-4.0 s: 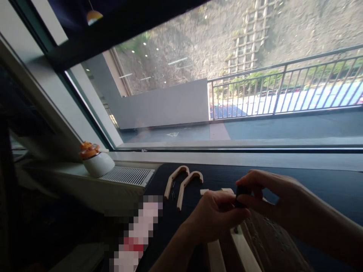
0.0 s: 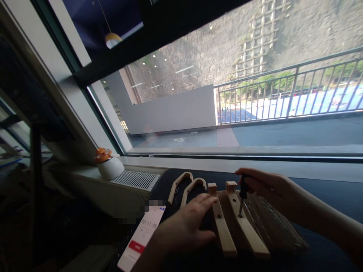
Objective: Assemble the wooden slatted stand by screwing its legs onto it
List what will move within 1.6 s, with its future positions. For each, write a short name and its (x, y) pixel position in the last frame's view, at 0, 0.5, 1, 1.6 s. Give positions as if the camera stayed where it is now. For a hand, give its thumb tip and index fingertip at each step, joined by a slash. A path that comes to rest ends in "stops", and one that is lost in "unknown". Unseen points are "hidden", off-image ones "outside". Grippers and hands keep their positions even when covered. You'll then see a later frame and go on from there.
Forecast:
left hand: (221, 240)/(222, 199) (235, 186)/(240, 184) (228, 189)/(229, 183) (240, 212)/(242, 204)
right hand: (244, 179)/(234, 173) (244, 191)/(228, 179) (243, 187)/(229, 181) (242, 188)/(228, 178)

